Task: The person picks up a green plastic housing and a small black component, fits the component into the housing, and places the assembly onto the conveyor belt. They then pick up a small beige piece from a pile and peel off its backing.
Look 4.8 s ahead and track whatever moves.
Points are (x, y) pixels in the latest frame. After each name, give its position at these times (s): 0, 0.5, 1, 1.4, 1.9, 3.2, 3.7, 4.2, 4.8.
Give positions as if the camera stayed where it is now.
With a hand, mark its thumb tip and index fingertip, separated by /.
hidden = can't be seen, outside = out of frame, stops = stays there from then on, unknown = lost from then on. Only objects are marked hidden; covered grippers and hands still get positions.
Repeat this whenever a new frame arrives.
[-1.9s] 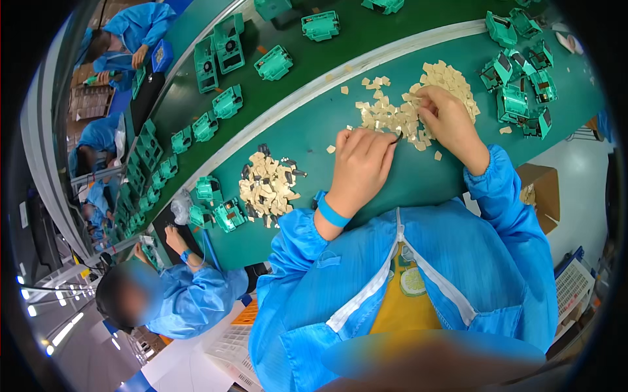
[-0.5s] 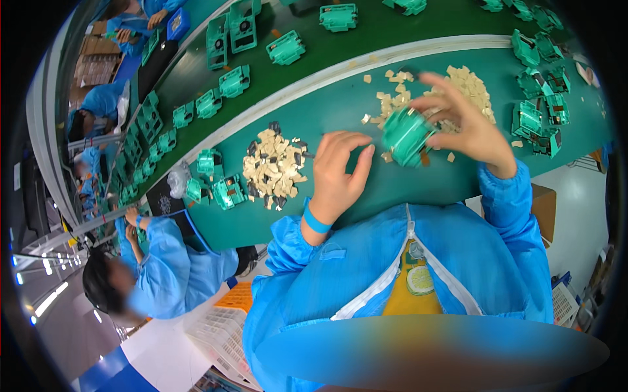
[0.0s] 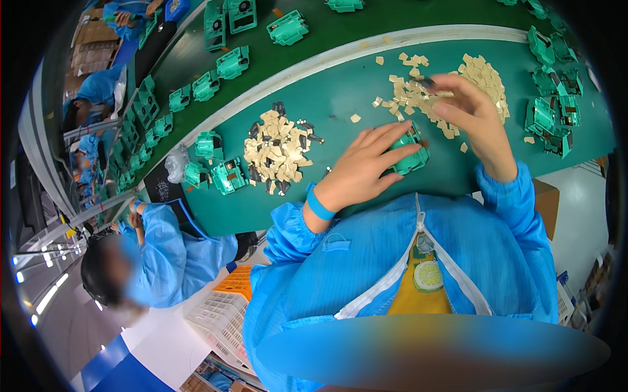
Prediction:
green plastic housing: (407, 149) (412, 137) (411, 134) (411, 132) (414, 131) (422, 128) (423, 125) (416, 80) outside
small black component: (426, 83) (438, 154) (437, 154) (435, 153) (435, 153) (421, 154) (422, 154) hidden hidden
left hand: (399, 184)/(417, 149) (417, 170)/(419, 130) (415, 163)/(418, 129) (415, 161)/(418, 130) (416, 161)/(417, 130) (409, 166)/(409, 128) (411, 163)/(410, 126) (418, 153)/(408, 107) (335, 181)/(328, 177)
right hand: (437, 109)/(428, 82) (434, 159)/(440, 158) (433, 156)/(442, 154) (430, 158)/(439, 157) (431, 157)/(438, 156) (426, 161)/(430, 162) (426, 156)/(433, 160) (431, 100)/(430, 75) (439, 4)/outside

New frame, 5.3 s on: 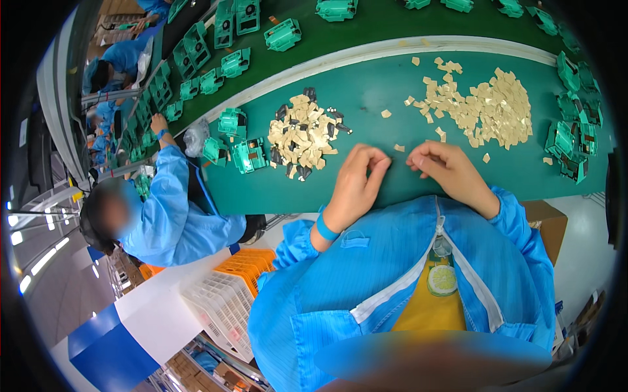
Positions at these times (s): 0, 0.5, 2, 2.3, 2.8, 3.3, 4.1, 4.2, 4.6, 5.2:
small black component: (394, 152) (450, 132) (458, 124) (475, 118) (468, 121) (466, 126) (463, 106) (467, 110) (450, 119) (424, 132)
small beige backing piece: hidden hidden (454, 122) (456, 97) hidden hidden hidden hidden hidden hidden
left hand: (386, 164)/(382, 159) (442, 139)/(444, 134) (449, 126)/(450, 122) (458, 103)/(456, 96) (463, 128)/(463, 124) (457, 132)/(459, 126) (456, 115)/(463, 109) (457, 116)/(465, 109) (446, 111)/(455, 96) (402, 117)/(404, 108)
right hand: (414, 161)/(411, 159) (457, 132)/(451, 129) (466, 129)/(461, 124) (482, 121)/(478, 116) (476, 125)/(473, 116) (475, 130)/(477, 125) (465, 110)/(465, 124) (469, 108)/(469, 123) (516, 24)/(519, 19) (472, 158)/(433, 126)

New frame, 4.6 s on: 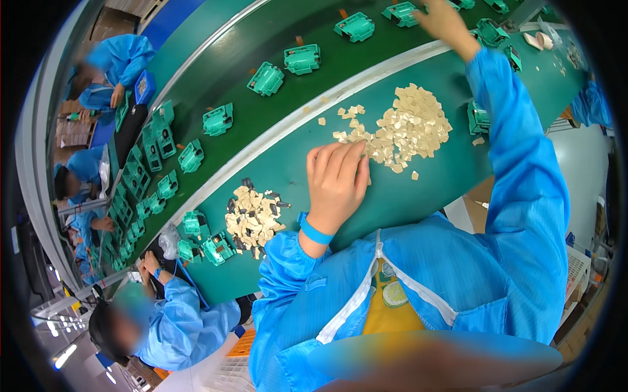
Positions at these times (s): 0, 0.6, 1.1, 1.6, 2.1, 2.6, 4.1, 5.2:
green plastic housing: hidden (395, 192) (377, 192) (369, 187) (362, 183) (378, 180) (373, 186) (374, 188)
small black component: (369, 162) (349, 185) (400, 166) (397, 185) (394, 189) (402, 186) (397, 186) (396, 188)
left hand: (361, 158)/(363, 143) (323, 183)/(322, 174) (381, 214)/(381, 174) (379, 202)/(374, 173) (369, 197)/(372, 182) (385, 176)/(386, 171) (378, 198)/(381, 173) (380, 197)/(383, 176)
right hand: (412, 9)/(414, 1) (403, 189)/(356, 175) (397, 173)/(397, 173) (393, 190)/(397, 190) (396, 194)/(399, 188) (405, 191)/(408, 184) (392, 191)/(398, 189) (391, 192)/(397, 192)

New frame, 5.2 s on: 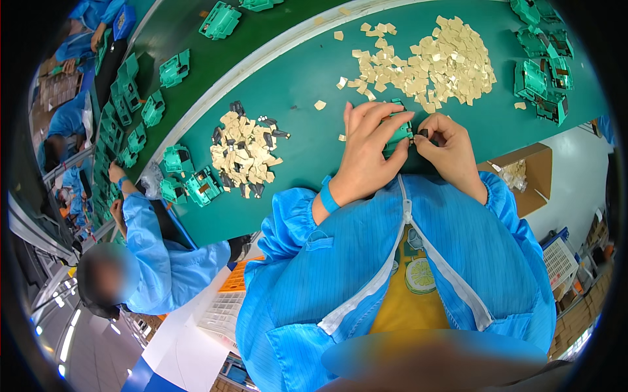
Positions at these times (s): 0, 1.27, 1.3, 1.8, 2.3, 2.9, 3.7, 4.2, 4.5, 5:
green plastic housing: (396, 129) (394, 127) (394, 128) (385, 128) (381, 128) (379, 129) (385, 134) (381, 133) (392, 36) outside
small black component: (421, 134) (408, 133) (408, 133) (401, 137) (395, 139) (394, 138) hidden hidden hidden hidden
left hand: (402, 142)/(411, 118) (399, 153)/(397, 109) (398, 153)/(395, 109) (384, 149)/(376, 110) (379, 147)/(371, 111) (379, 147)/(372, 112) (387, 158)/(378, 109) (397, 152)/(382, 100) (371, 137)/(338, 91) (273, 148)/(265, 144)
right hand: (414, 138)/(422, 139) (412, 138)/(414, 140) (411, 138)/(414, 140) (405, 145)/(407, 141) (400, 145)/(406, 145) (399, 144)/(406, 144) (400, 132)/(407, 115) (405, 126)/(392, 100) (427, 33)/(414, 12) outside

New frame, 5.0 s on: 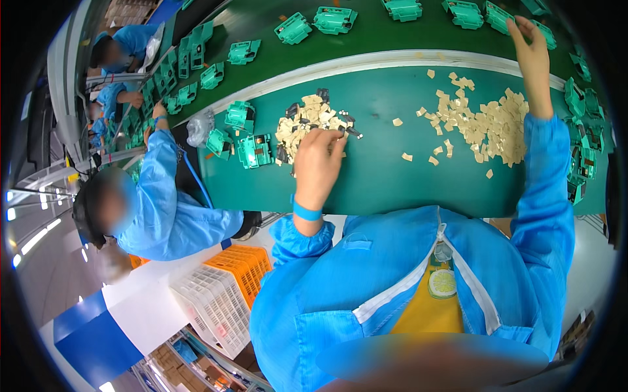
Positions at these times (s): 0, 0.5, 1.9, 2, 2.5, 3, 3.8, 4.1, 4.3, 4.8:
green plastic housing: (561, 159) (561, 159) (561, 159) (561, 159) (561, 159) (561, 159) (561, 159) (561, 159) (561, 159) (542, 137)
small black component: hidden (355, 133) (454, 147) (453, 147) (466, 138) (462, 142) (467, 143) (469, 144) (499, 130) (556, 103)
left hand: (342, 141)/(336, 135) (358, 140)/(351, 129) (446, 150)/(451, 144) (447, 151)/(451, 144) (443, 117)/(443, 110) (453, 146)/(454, 139) (451, 136)/(455, 132) (457, 149)/(467, 142) (459, 156)/(469, 146) (434, 143)/(441, 133)
right hand: (508, 22)/(519, 19) (421, 143)/(420, 139) (453, 152)/(459, 137) (455, 152)/(465, 138) (468, 148)/(473, 137) (468, 147)/(471, 139) (477, 118)/(481, 126) (472, 145)/(470, 152) (537, 141)/(549, 134) (532, 144)/(554, 112)

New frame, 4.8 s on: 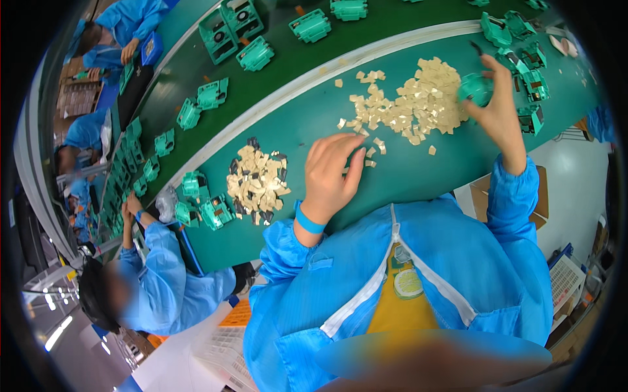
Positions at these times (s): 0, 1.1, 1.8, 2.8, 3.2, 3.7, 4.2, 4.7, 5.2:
green plastic housing: (475, 90) (364, 164) (378, 160) (379, 160) (379, 159) (379, 159) (380, 160) (377, 155) (374, 158)
small black component: (477, 48) (363, 110) (411, 157) (405, 162) (405, 162) (405, 161) (398, 160) (392, 165) (387, 170)
left hand: (360, 151)/(361, 139) (356, 185)/(344, 149) (387, 178)/(379, 139) (387, 174)/(379, 143) (387, 174)/(380, 143) (388, 174)/(379, 143) (394, 181)/(377, 140) (381, 179)/(368, 147) (378, 181)/(365, 151)
right hand: (468, 102)/(479, 58) (382, 156)/(368, 118) (409, 163)/(418, 160) (401, 167)/(411, 164) (401, 167)/(411, 164) (402, 166)/(411, 165) (402, 161)/(408, 162) (397, 167)/(400, 165) (391, 173)/(396, 169)

